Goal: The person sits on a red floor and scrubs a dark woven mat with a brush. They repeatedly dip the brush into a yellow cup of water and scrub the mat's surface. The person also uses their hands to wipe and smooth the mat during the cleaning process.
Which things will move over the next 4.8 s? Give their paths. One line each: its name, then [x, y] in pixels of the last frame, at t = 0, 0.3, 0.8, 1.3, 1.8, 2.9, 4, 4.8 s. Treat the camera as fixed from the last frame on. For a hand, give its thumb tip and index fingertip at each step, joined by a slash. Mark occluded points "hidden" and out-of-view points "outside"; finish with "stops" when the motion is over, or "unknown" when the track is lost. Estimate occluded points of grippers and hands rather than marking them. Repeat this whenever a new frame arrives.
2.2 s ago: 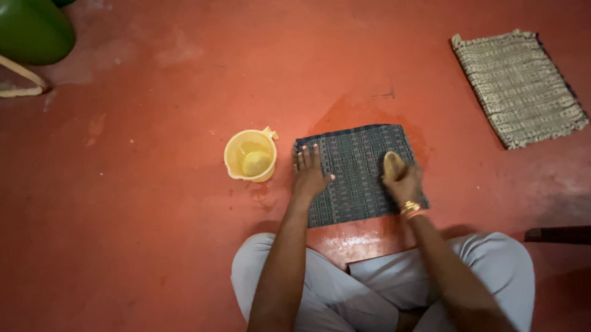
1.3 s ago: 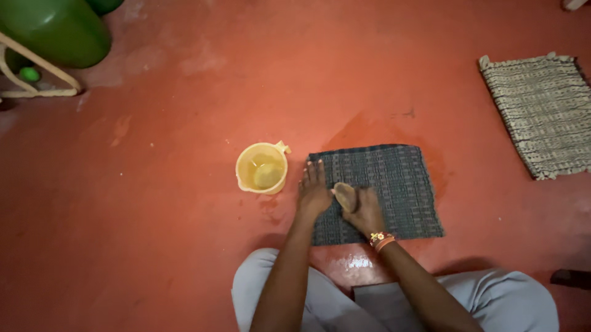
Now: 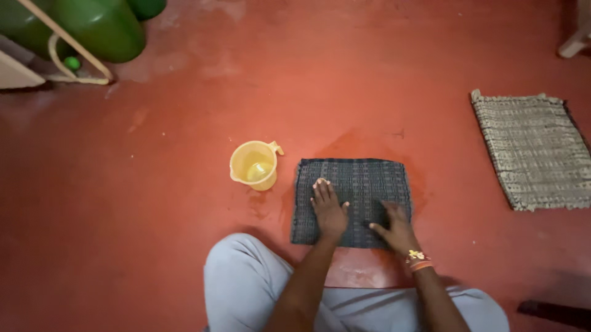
oval scrub brush: [323, 191] [327, 190] [332, 189] [339, 209] [351, 209] [356, 208] [372, 229] [397, 215]
left hand: [349, 203]/[326, 181] [347, 202]/[331, 181] [347, 202]/[337, 179] [347, 226]/[347, 199] [357, 225]/[357, 197] [359, 227]/[361, 198] [371, 245]/[380, 222] [391, 223]/[407, 208]
right hand: [371, 225]/[383, 199] [371, 215]/[381, 192] [372, 216]/[382, 194] [371, 223]/[382, 190] [376, 219]/[393, 191] [384, 212]/[401, 188] [403, 200]/[418, 181] [421, 196]/[436, 181]

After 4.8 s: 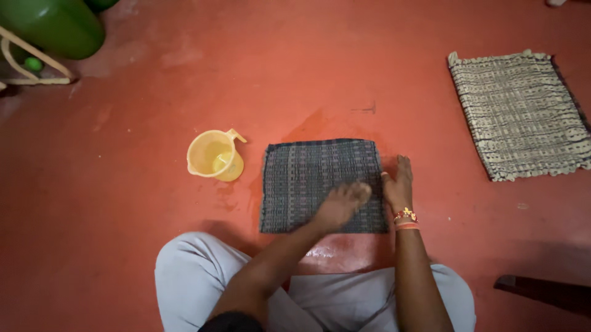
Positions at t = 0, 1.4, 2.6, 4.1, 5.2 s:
oval scrub brush: [358, 196] [360, 183] [295, 194] [300, 209] [306, 215]
left hand: [353, 204]/[368, 188] [362, 197]/[367, 174] [301, 206]/[297, 184] [299, 208]/[297, 195] [294, 204]/[314, 198]
right hand: [385, 173]/[400, 156] [395, 169]/[408, 155] [349, 192]/[368, 162] [353, 184]/[370, 159] [352, 183]/[369, 161]

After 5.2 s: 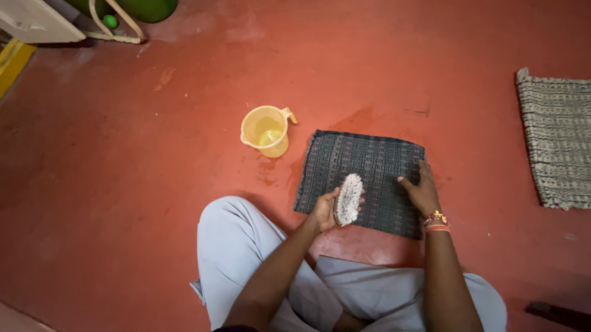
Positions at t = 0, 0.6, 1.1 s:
oval scrub brush: [348, 199] [351, 200] [341, 183]
left hand: [339, 186]/[359, 185] [342, 189]/[351, 186] [345, 196]/[337, 169]

